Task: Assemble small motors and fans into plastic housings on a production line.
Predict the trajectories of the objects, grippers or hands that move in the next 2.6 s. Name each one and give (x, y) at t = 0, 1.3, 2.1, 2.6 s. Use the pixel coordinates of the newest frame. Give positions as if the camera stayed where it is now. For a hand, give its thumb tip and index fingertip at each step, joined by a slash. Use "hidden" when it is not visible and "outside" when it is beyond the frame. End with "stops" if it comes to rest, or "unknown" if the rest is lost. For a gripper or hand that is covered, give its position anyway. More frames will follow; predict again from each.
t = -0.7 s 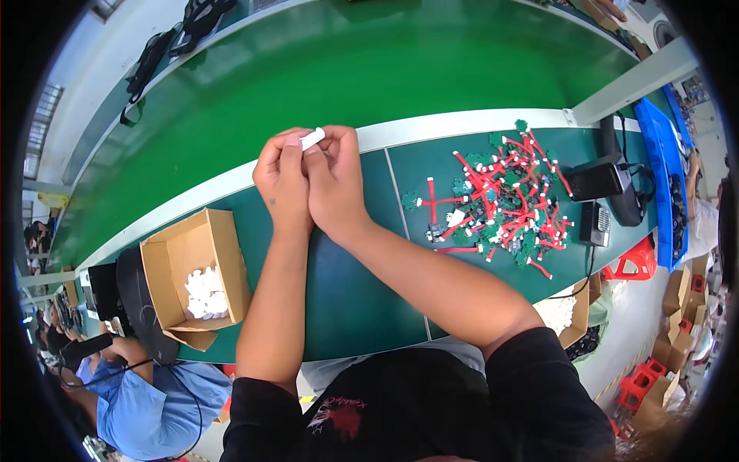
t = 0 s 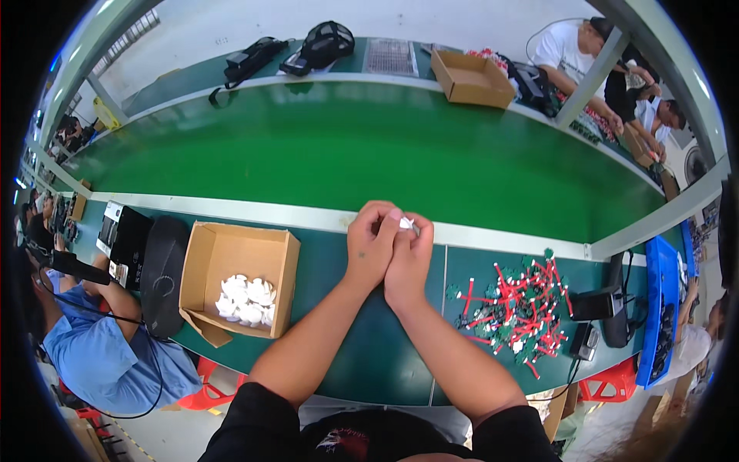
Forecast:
small white plastic housing: (406, 223) (395, 218) stops
left hand: (395, 213)/(397, 220) (383, 206)/(390, 215) stops
right hand: (401, 226)/(404, 215) (392, 222)/(393, 217) (388, 223)/(388, 219) (388, 223)/(387, 221)

